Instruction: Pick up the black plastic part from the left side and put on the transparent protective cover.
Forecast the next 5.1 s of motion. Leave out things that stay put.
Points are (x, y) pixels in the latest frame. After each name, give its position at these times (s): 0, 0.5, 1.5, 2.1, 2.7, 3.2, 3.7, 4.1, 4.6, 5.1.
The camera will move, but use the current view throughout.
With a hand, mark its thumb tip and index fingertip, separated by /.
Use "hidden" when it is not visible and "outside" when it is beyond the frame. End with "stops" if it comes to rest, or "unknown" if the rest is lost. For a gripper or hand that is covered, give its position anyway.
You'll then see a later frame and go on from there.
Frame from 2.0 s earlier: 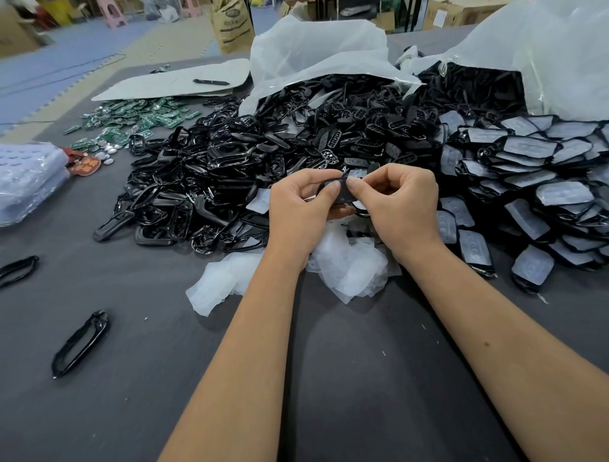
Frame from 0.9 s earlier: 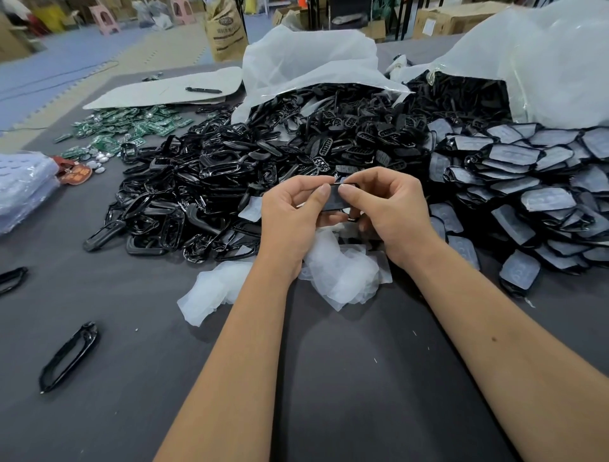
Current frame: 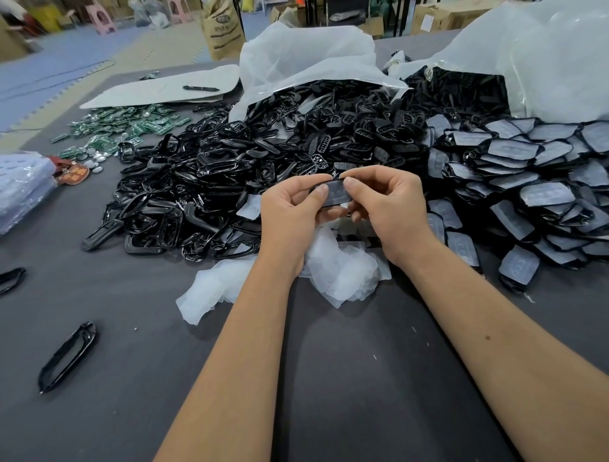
black plastic key fob shell: (333, 192) (331, 192) (335, 194) (333, 197) (323, 177) (316, 175) (316, 175) (315, 177) (327, 184) (331, 183)
left hand: (322, 191)/(331, 184) (327, 193)/(329, 186) (322, 189)/(333, 186) (327, 200)/(332, 190) (306, 174)/(317, 179) (304, 174)/(310, 172) (303, 172)/(311, 170) (301, 174)/(311, 174) (314, 177)/(322, 176) (318, 176)/(326, 174)
right hand: (348, 184)/(344, 182) (354, 172)/(342, 182) (347, 186)/(346, 189) (347, 184)/(349, 178) (334, 187)/(335, 186) (334, 193)/(329, 171) (330, 197)/(335, 174) (325, 201)/(331, 180) (340, 190)/(336, 176) (347, 188)/(346, 171)

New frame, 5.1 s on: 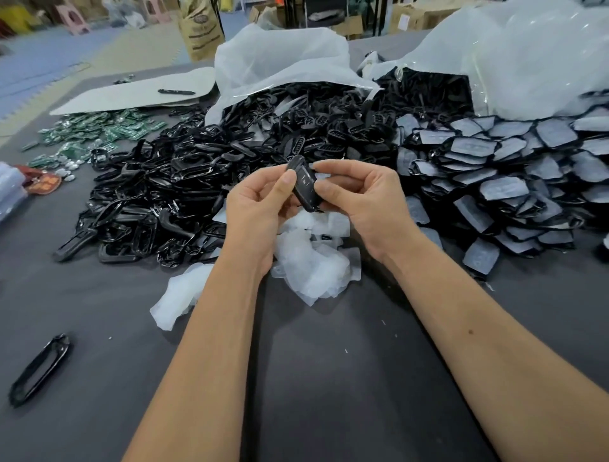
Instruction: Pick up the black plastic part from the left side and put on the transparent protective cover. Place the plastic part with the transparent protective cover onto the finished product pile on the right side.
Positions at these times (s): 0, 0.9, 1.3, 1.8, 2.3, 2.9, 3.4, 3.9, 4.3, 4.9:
black plastic key fob shell: (304, 184) (506, 133) (482, 141) stops
black plastic key fob shell: hidden hidden hidden (301, 185) (263, 193) (272, 198) (281, 189) (292, 195) stops
small black button insert: hidden hidden hidden (332, 176) (311, 180) (309, 181) (346, 171) (313, 181) (294, 191) (292, 200)
left hand: (290, 177)/(298, 176) (444, 149)/(446, 126) (334, 180)/(328, 161) (312, 184)/(307, 195) (263, 197)/(258, 186) (261, 194)/(275, 188) (262, 199)/(273, 187) (273, 202)/(279, 190) (270, 204)/(278, 189) (270, 202)/(283, 189)
right hand: (319, 188)/(318, 172) (501, 126)/(483, 123) (369, 159)/(346, 159) (344, 173)/(333, 167) (302, 194)/(319, 201) (304, 193)/(319, 184) (330, 162)/(303, 175) (325, 165)/(311, 178) (308, 189)/(309, 191) (305, 196)/(303, 194)

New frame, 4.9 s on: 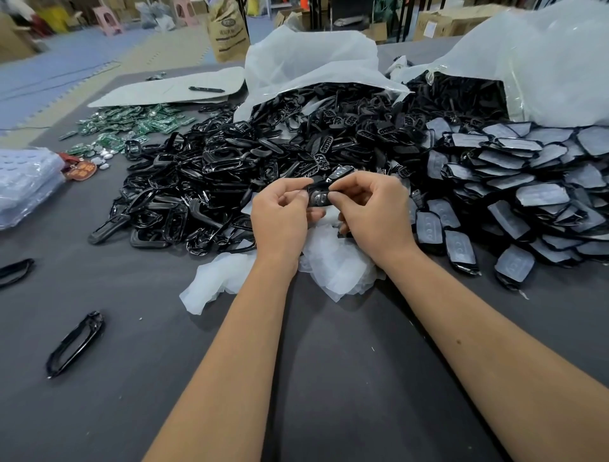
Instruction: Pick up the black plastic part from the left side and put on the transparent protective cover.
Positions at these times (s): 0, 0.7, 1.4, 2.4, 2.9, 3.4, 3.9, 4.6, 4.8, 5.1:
black plastic key fob shell: (319, 193) (324, 189) (318, 187) (296, 176) (318, 198) (306, 188) (311, 189) stops
small black button insert: (320, 197) (324, 191) (320, 187) (300, 175) (305, 181) (309, 188) (313, 189) stops
translucent protective cover: hidden hidden hidden hidden (348, 189) (353, 179) (338, 184) (346, 177) (344, 173) (336, 169)
left hand: (298, 198)/(311, 186) (313, 198)/(314, 187) (311, 195)/(305, 188) (290, 182)/(282, 176) (308, 207)/(307, 202) (300, 198)/(297, 185) (303, 197)/(302, 185) (305, 196)/(304, 185) (304, 198)/(304, 185) (306, 197)/(305, 176)
right hand: (333, 194)/(331, 191) (332, 190)/(343, 182) (325, 187)/(347, 188) (329, 185)/(344, 190) (360, 160)/(369, 176) (372, 149)/(364, 176) (342, 177)/(339, 173) (349, 173)/(352, 174) (334, 186)/(341, 182) (346, 173)/(338, 169)

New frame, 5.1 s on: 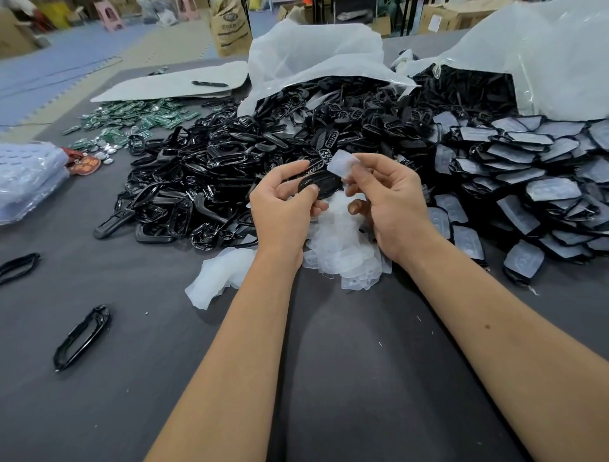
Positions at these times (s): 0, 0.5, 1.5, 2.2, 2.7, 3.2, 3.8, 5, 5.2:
black plastic key fob shell: (319, 185) (324, 186) (333, 185) (334, 187) (332, 189) (319, 170) (325, 170) (339, 174) (400, 147)
small black button insert: (322, 185) hidden hidden hidden hidden hidden (327, 170) (341, 174) hidden
translucent protective cover: (343, 164) (327, 190) (335, 185) (336, 187) (334, 189) hidden hidden hidden hidden
left hand: (312, 192)/(311, 170) (303, 191)/(324, 174) (326, 192)/(328, 176) (330, 189)/(328, 179) (330, 190)/(328, 180) (301, 156)/(320, 173) (314, 174)/(324, 174) (328, 183)/(334, 175) (368, 176)/(374, 148)
right hand: (352, 168)/(345, 163) (341, 178)/(344, 185) (350, 172)/(357, 184) (348, 176)/(349, 185) (349, 177)/(350, 182) (331, 178)/(332, 177) (341, 187)/(337, 167) (352, 186)/(356, 162) (419, 156)/(409, 140)

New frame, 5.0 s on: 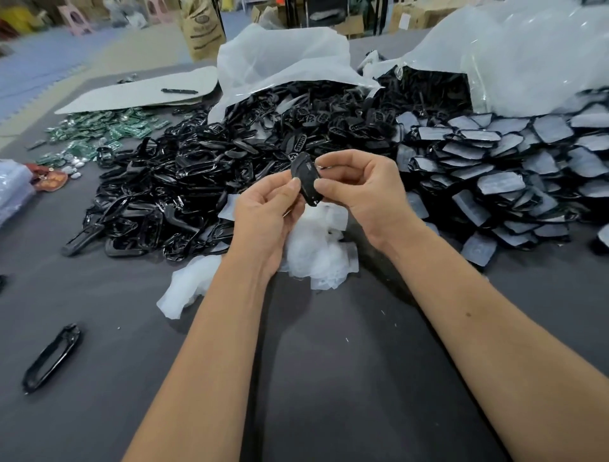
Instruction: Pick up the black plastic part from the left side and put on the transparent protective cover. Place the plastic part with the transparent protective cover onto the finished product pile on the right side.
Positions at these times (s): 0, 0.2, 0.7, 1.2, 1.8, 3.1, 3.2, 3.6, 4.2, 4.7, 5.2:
black plastic key fob shell: (306, 178) (362, 149) (425, 138) (487, 128) stops
black plastic key fob shell: hidden hidden hidden hidden hidden (268, 182) (270, 186) (275, 188) (279, 193) (286, 191) (295, 189)
small black button insert: hidden hidden hidden hidden hidden (300, 185) (306, 182) (307, 181) (321, 161) (291, 192) (295, 189)
left hand: (296, 187)/(301, 179) (333, 179)/(337, 151) (421, 167)/(446, 147) (302, 192)/(311, 175) (291, 179)/(292, 183) (254, 180)/(260, 173) (254, 180)/(264, 178) (264, 182)/(275, 189) (266, 193)/(276, 182) (265, 194)/(279, 181) (287, 189)/(284, 182)
right hand: (317, 189)/(320, 166) (379, 157)/(369, 143) (490, 136)/(469, 132) (362, 160)/(342, 159) (354, 175)/(344, 164) (309, 167)/(304, 176) (312, 160)/(313, 182) (312, 178)/(308, 178) (321, 169)/(302, 165) (306, 183)/(299, 181) (305, 184)/(314, 179)

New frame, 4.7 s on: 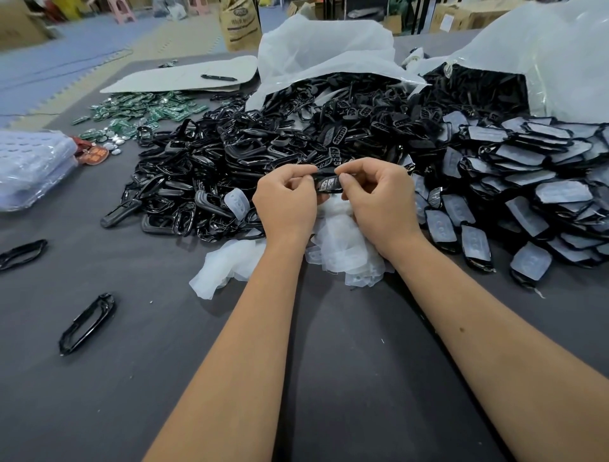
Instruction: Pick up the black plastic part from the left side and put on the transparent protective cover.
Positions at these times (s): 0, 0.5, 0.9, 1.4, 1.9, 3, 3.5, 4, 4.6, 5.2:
black plastic key fob shell: (324, 183) (333, 181) (334, 178) (310, 169) (303, 166) (319, 183) (288, 160) (295, 156) (315, 163) (310, 160)
small black button insert: (328, 184) (333, 182) (335, 178) (314, 168) (307, 165) hidden (293, 156) (300, 152) (322, 163) (317, 157)
left hand: (301, 184)/(317, 171) (325, 181)/(323, 173) (326, 185)/(323, 174) (304, 177)/(299, 169) (297, 175)/(289, 167) (315, 188)/(314, 180) (281, 167)/(274, 160) (286, 160)/(280, 156) (304, 168)/(300, 162) (302, 163)/(296, 158)
right hand: (345, 176)/(338, 173) (344, 177)/(354, 172) (343, 178)/(348, 182) (341, 176)/(349, 182) (324, 196)/(332, 200) (329, 195)/(331, 186) (334, 202)/(325, 185) (345, 211)/(310, 179) (357, 184)/(338, 168) (350, 198)/(332, 165)

